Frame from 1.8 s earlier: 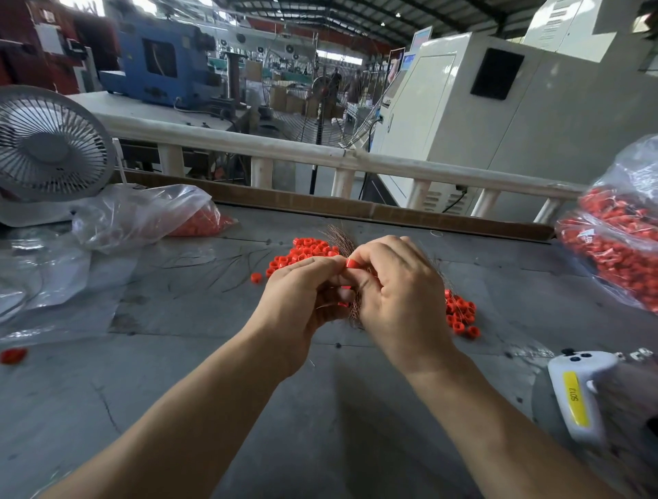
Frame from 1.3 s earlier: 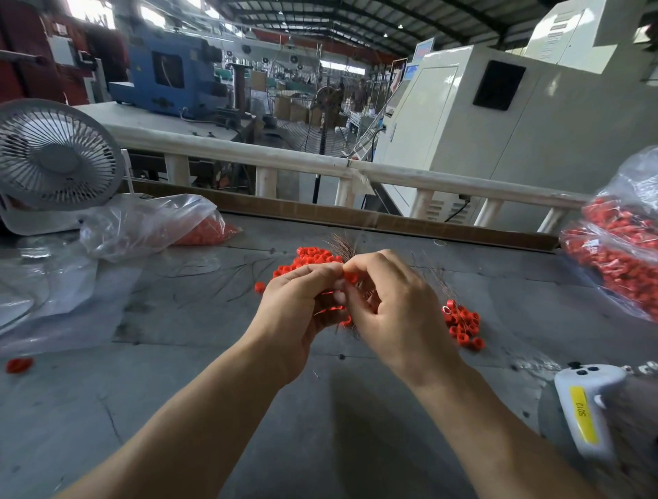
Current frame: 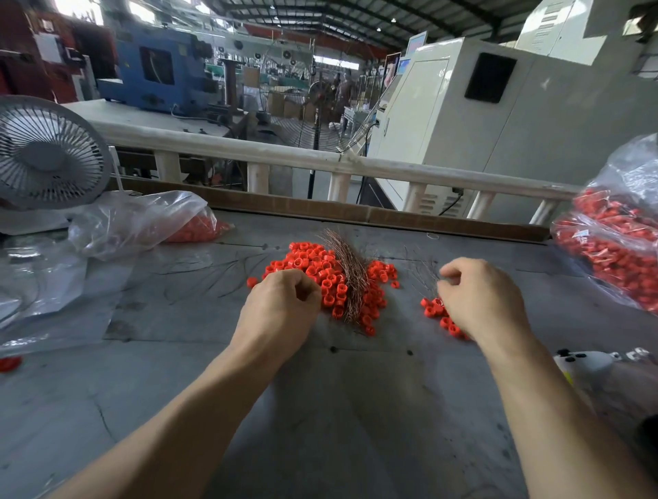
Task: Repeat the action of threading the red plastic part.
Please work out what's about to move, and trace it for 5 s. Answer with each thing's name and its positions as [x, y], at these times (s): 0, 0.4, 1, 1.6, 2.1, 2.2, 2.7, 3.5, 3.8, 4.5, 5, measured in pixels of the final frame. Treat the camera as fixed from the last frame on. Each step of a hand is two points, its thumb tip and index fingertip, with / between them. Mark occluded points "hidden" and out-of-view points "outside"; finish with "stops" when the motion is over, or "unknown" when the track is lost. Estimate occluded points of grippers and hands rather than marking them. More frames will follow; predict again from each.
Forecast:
thin copper wire: hidden hidden hidden hidden hidden hidden [360, 285] [378, 271] [394, 266] [426, 262] [395, 287]
left hand: [312, 293]/[317, 299] [348, 313]/[334, 317] [334, 318]/[348, 315] [346, 305]/[323, 310] [336, 302]/[323, 308] [335, 301]/[324, 314] [359, 310]/[340, 328] [372, 344]/[362, 347] [372, 326]/[371, 337] [363, 322]/[364, 338] [314, 291]/[312, 288]
right hand: [443, 285]/[438, 277] [364, 303]/[365, 307] [361, 301]/[364, 307] [352, 306]/[364, 308] [350, 309]/[361, 309] [351, 308]/[361, 310] [360, 272]/[358, 300] [382, 260]/[376, 261] [397, 257]/[392, 261] [421, 257]/[417, 260] [397, 264]/[391, 266]

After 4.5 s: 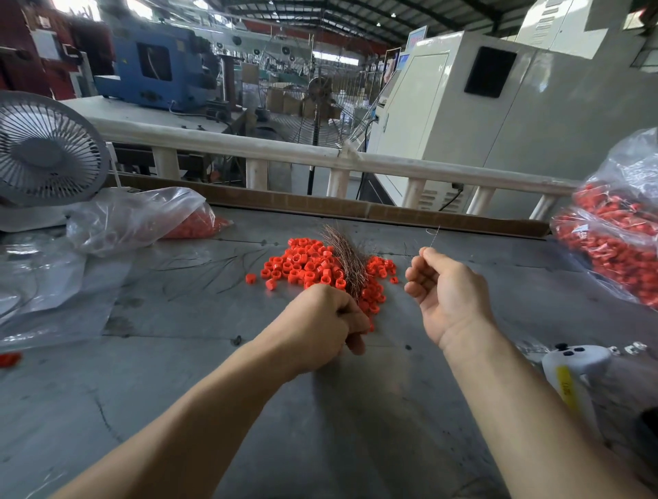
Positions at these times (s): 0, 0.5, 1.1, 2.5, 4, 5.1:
thin copper wire: [425, 257] [394, 282] [382, 307] [362, 282] [347, 264] [352, 258]
red plastic cap: hidden hidden hidden [334, 298] [338, 256] [341, 256]
left hand: [361, 317]/[363, 333] [312, 287]/[311, 284] [316, 295]/[312, 292] [340, 299]/[344, 285] [334, 269]/[341, 252] [341, 268]/[340, 255]
right hand: [420, 252]/[416, 255] [395, 259]/[389, 261] [382, 261]/[374, 263] [367, 268]/[362, 272] [351, 259]/[350, 271] [358, 252]/[354, 259]

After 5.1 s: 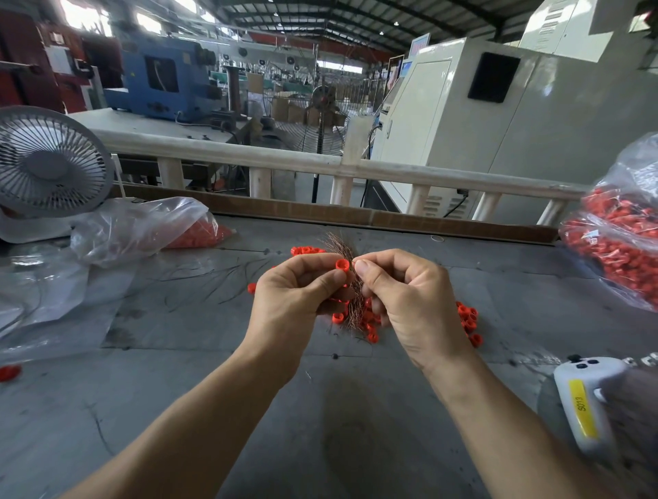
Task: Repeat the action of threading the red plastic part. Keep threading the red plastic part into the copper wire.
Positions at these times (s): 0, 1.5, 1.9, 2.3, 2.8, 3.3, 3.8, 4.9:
thin copper wire: [354, 268] [357, 273] [353, 268] [348, 264] [348, 285] [349, 308] [350, 332] [348, 339]
small red plastic plug: hidden hidden hidden hidden hidden hidden [362, 265] [349, 272]
left hand: [342, 278]/[342, 265] [336, 279]/[342, 267] [333, 279]/[347, 267] [328, 271]/[342, 260] [321, 270]/[335, 261] [325, 273]/[336, 263] [340, 281]/[352, 272] [343, 279]/[352, 262]
right hand: [360, 262]/[356, 269] [359, 268]/[358, 279] [360, 269]/[355, 279] [355, 279]/[341, 273] [417, 298]/[403, 294] [378, 311]/[380, 317] [366, 269]/[364, 264] [350, 274]/[347, 275]

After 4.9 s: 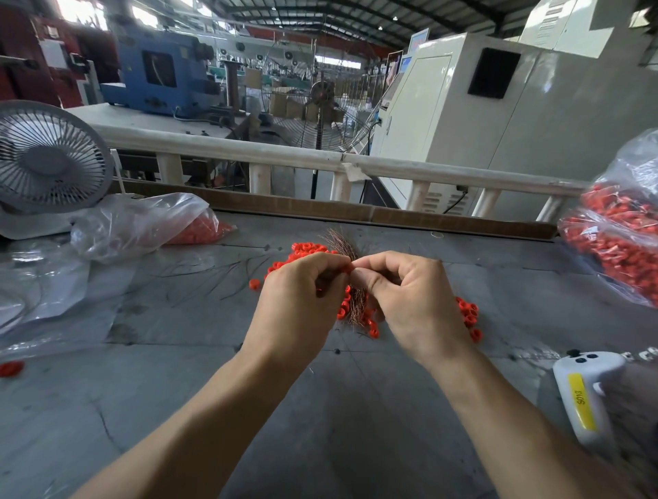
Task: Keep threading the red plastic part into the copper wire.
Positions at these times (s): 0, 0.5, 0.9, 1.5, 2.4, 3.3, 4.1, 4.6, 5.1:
red plastic cap: [349, 270] [346, 265] [350, 267] [354, 265] [346, 264] [342, 271] [369, 271] [453, 305] hidden
left hand: [345, 274]/[354, 258] [344, 272]/[352, 268] [342, 272]/[354, 274] [345, 271]/[355, 271] [334, 258]/[350, 269] [330, 268]/[337, 268] [323, 273]/[330, 272] [315, 288]/[323, 297] [323, 296]/[327, 282]
right hand: [353, 269]/[350, 271] [343, 275]/[348, 266] [352, 274]/[350, 267] [360, 270]/[354, 266] [353, 262]/[352, 261] [344, 276]/[337, 262] [366, 273]/[362, 260] [464, 307]/[452, 312] [383, 292]/[377, 280]

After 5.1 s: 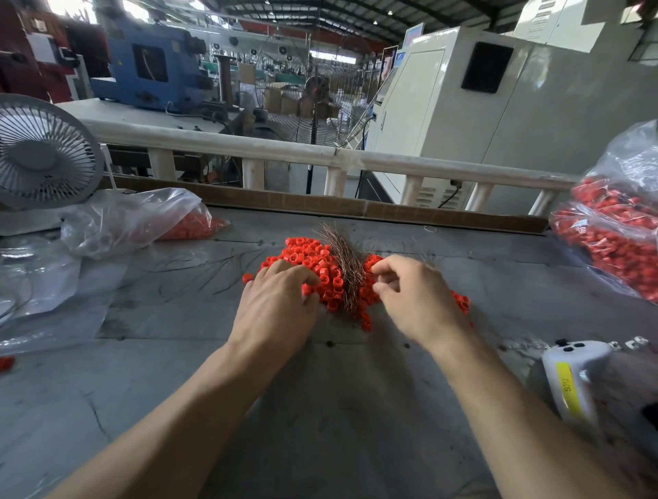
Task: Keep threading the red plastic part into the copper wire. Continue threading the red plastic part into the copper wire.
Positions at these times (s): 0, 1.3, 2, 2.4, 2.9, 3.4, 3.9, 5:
thin copper wire: hidden [338, 265] [404, 226] [433, 222] [351, 272] [341, 256] stops
left hand: [315, 290]/[320, 275] [316, 280]/[317, 267] [285, 276]/[288, 257] [277, 288]/[281, 273] [284, 291]/[275, 286] [331, 265]/[323, 253] [332, 266]/[328, 249] [331, 262]/[330, 246]
right hand: [375, 285]/[369, 274] [340, 265]/[339, 264] [407, 220]/[398, 223] [435, 232]/[427, 219] [358, 274]/[350, 271] [347, 257]/[344, 257] stops

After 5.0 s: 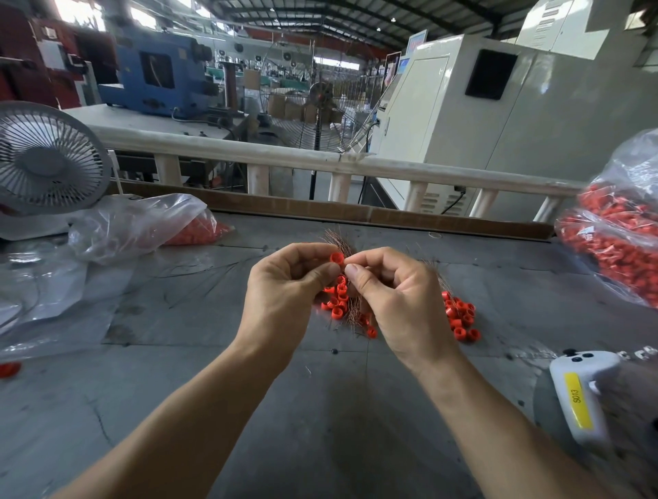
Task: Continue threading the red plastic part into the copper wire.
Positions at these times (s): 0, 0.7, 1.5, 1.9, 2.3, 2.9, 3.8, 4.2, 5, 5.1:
thin copper wire: [345, 263] [349, 265] [355, 266] [350, 265] [346, 262] hidden hidden [345, 324] stops
small red plastic plug: hidden hidden hidden hidden hidden hidden [379, 270] [354, 260] stops
left hand: [336, 269]/[336, 253] [335, 272]/[339, 257] [333, 270]/[343, 258] [328, 271]/[339, 256] [328, 265]/[338, 261] [318, 264]/[328, 269] [322, 263]/[329, 268] [335, 264]/[343, 261] [333, 261]/[337, 255] [333, 259]/[338, 254]
right hand: [349, 265]/[345, 265] [351, 267]/[348, 273] [357, 267]/[353, 275] [356, 267]/[350, 275] [356, 277]/[340, 269] [404, 288]/[398, 295] [380, 276]/[380, 284] [357, 265]/[358, 261] stops

